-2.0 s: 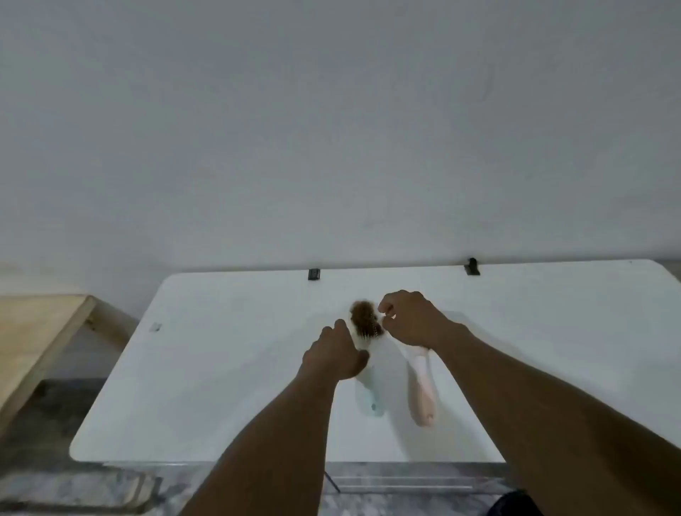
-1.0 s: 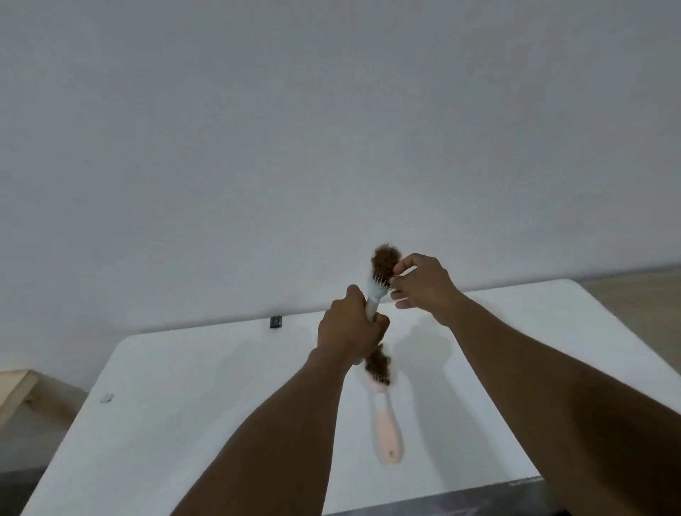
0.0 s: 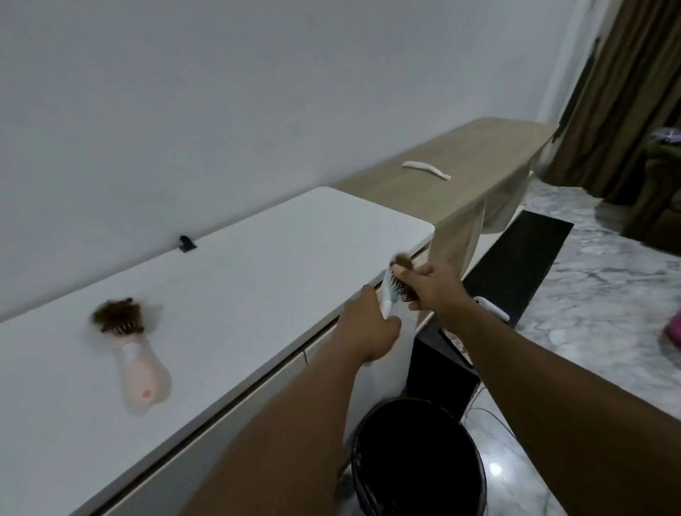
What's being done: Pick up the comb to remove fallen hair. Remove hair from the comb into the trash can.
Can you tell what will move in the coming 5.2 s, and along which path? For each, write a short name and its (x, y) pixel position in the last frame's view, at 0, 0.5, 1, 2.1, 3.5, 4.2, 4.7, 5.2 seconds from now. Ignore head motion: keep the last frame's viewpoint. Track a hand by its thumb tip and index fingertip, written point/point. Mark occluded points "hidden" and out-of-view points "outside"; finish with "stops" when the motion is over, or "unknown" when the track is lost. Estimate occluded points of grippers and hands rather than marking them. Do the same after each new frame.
mint green hairbrush: (386, 306) (414, 486) (416, 498) (396, 484) (395, 479) stops
brown hair clump: (402, 271) (435, 432) (431, 459) (407, 456) (406, 445) (409, 446) (414, 447) (414, 448)
left hand: (394, 316)/(378, 306) (423, 503)/(404, 491) (423, 515)/(412, 496) (397, 498)/(391, 493) (398, 490)/(393, 490) stops
right hand: (393, 267)/(408, 278) (431, 434)/(443, 431) (431, 467)/(439, 472) (406, 457)/(408, 457) (406, 453)/(409, 450) (406, 447)/(406, 444) (426, 453)/(420, 434) (416, 440)/(417, 444)

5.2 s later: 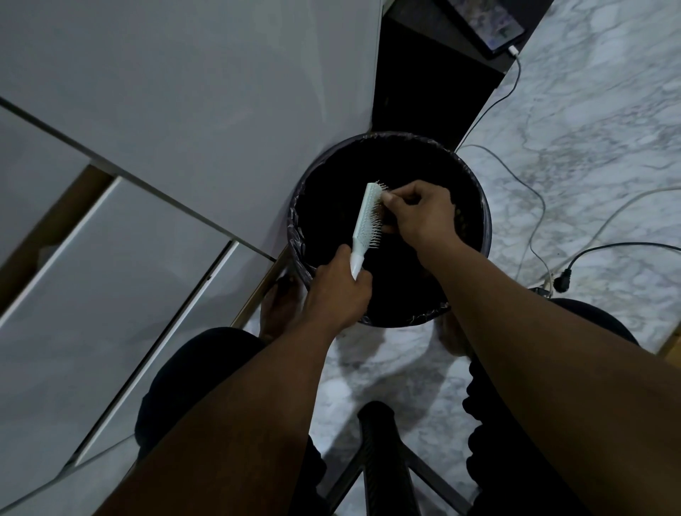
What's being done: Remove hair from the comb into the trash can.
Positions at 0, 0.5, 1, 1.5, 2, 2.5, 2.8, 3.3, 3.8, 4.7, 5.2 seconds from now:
mint green hairbrush: (359, 252) (358, 254) (358, 252) (354, 252) (351, 252) (351, 250) (344, 247) (346, 246) (354, 247) stops
brown hair clump: (383, 209) (386, 211) (381, 209) (374, 208) (375, 207) (385, 200) (396, 194) hidden hidden hidden hidden
left hand: (363, 271)/(355, 272) (364, 270)/(356, 274) (362, 269)/(356, 274) (359, 266)/(353, 270) (359, 266)/(352, 272) (359, 265)/(353, 271) (352, 259)/(349, 265) (354, 259)/(351, 266) (359, 262)/(356, 266) (360, 261)/(358, 267) (361, 257)/(361, 266)
right hand: (387, 196)/(388, 201) (398, 196)/(386, 202) (385, 200)/(387, 200) (368, 212)/(378, 210) (397, 208)/(376, 205) (389, 193)/(386, 212) (401, 196)/(395, 202) (381, 200)/(389, 207) (365, 199)/(377, 202) (383, 179)/(382, 198) (363, 191)/(363, 221)

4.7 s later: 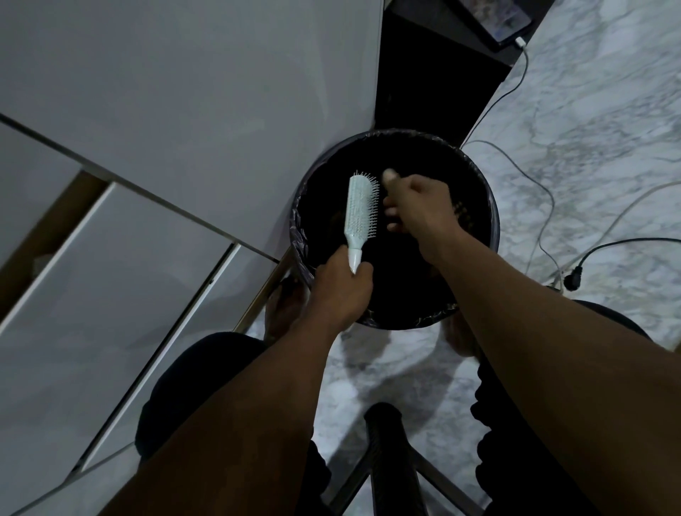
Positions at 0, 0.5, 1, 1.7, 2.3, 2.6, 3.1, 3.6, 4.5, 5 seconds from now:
mint green hairbrush: (355, 247) (358, 243) (340, 246) (357, 249) (358, 246) (360, 246) (359, 244) (361, 251) (365, 245) (342, 199)
left hand: (364, 263)/(363, 269) (366, 259)/(365, 268) (351, 260)/(348, 266) (366, 265)/(360, 271) (366, 263)/(361, 271) (367, 265)/(363, 272) (369, 260)/(366, 270) (369, 268)/(365, 277) (373, 261)/(369, 273) (352, 221)/(342, 228)
right hand: (386, 178)/(386, 198) (366, 191)/(367, 222) (410, 200)/(418, 212) (366, 214)/(371, 220) (388, 177)/(391, 195) (366, 192)/(376, 200) (389, 176)/(386, 188) (373, 201)/(376, 205) (429, 167)/(406, 198) (403, 178)/(404, 179)

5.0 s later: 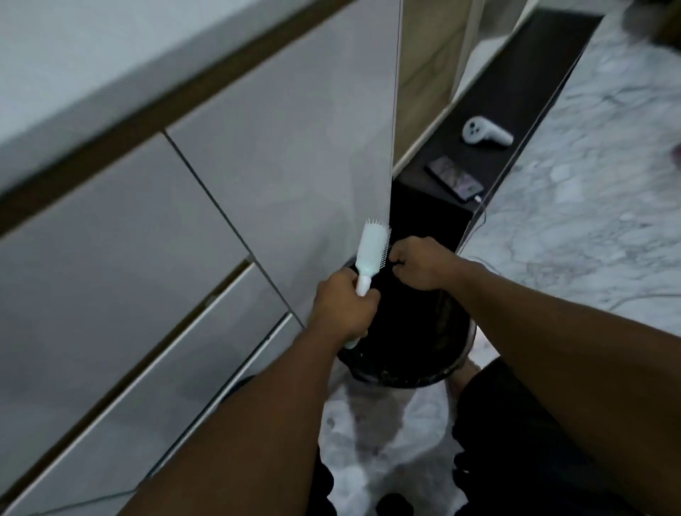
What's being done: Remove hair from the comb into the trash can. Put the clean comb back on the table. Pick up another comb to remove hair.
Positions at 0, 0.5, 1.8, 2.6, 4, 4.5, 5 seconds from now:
mint green hairbrush: (365, 277) (133, 80) outside outside outside hidden hidden
pink hairbrush: hidden outside outside outside outside (396, 290) (387, 319)
brown hair clump: hidden hidden hidden outside outside (404, 240) (398, 291)
left hand: (370, 289)/(364, 293) (170, 114)/(153, 127) outside outside (124, 33)/(39, 31) (410, 321)/(386, 307) (393, 329)/(377, 327)
right hand: (400, 271)/(401, 272) (254, 6)/(240, 27) outside outside outside (406, 271)/(421, 274) (406, 305)/(407, 314)

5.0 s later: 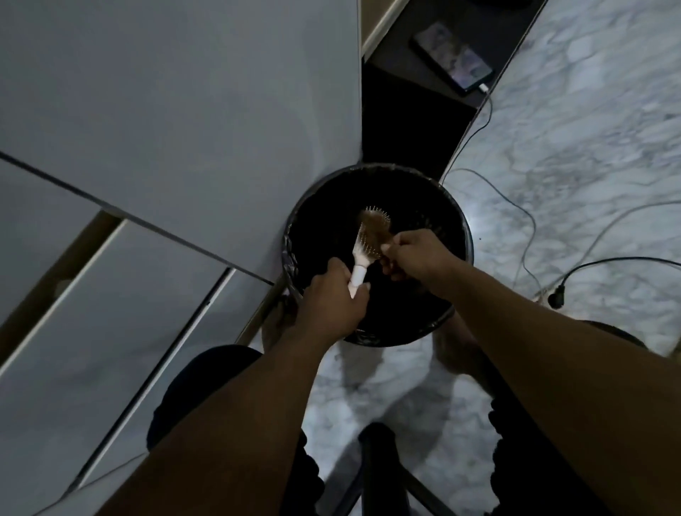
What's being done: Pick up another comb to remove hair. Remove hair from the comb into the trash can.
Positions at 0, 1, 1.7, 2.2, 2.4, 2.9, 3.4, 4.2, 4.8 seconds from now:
pink hairbrush: (360, 268) (354, 269) (356, 267) (362, 271) (362, 267) (357, 267) (356, 264) (344, 261) (348, 262)
brown hair clump: (375, 229) (363, 231) (373, 227) (373, 234) (376, 230) (368, 234) (379, 233) (373, 225) (406, 205)
left hand: (368, 282)/(348, 281) (362, 279)/(353, 284) (362, 277)/(350, 278) (365, 282)/(354, 281) (366, 280)/(354, 279) (362, 279)/(352, 279) (362, 276)/(353, 278) (353, 273)/(346, 280) (355, 273)/(349, 279)
right hand: (385, 247)/(386, 260) (376, 231)/(372, 233) (386, 219)/(384, 220) (365, 220)/(372, 216) (378, 209)/(381, 213) (357, 220)/(367, 207) (394, 210)/(388, 212) (372, 226)/(372, 216) (392, 221)/(390, 216)

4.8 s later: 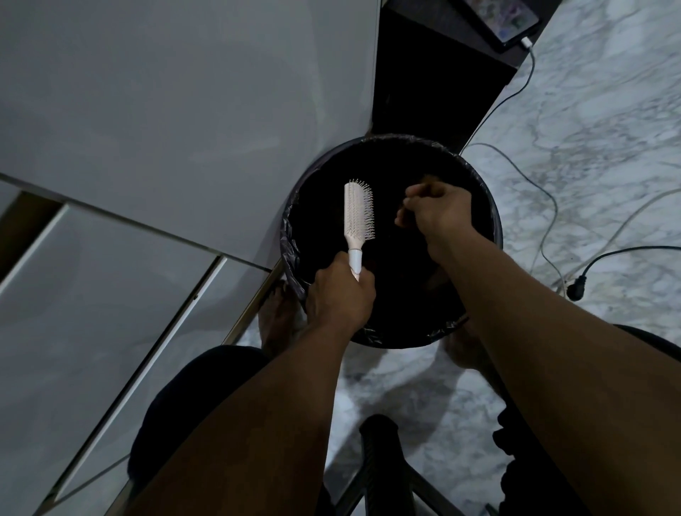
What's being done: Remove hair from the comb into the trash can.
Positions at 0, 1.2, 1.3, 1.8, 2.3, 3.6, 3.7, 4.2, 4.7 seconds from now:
pink hairbrush: (355, 250) (367, 242) (366, 247) (333, 248) (359, 248) (366, 247) (367, 248) stops
brown hair clump: (426, 185) hidden hidden (393, 219) hidden hidden hidden hidden hidden
left hand: (365, 265)/(358, 271) (376, 261)/(372, 270) (376, 267)/(372, 273) (344, 260)/(337, 266) (369, 263)/(359, 267) (379, 261)/(370, 274) (379, 261)/(370, 272) (385, 265)/(374, 276) (381, 266)/(374, 276)
right hand: (408, 205)/(407, 199) (375, 186)/(368, 222) (376, 190)/(378, 225) (420, 201)/(421, 217) (364, 206)/(372, 217) (400, 182)/(395, 197) (388, 182)/(388, 190) (385, 191)/(392, 209) (377, 189)/(385, 216)

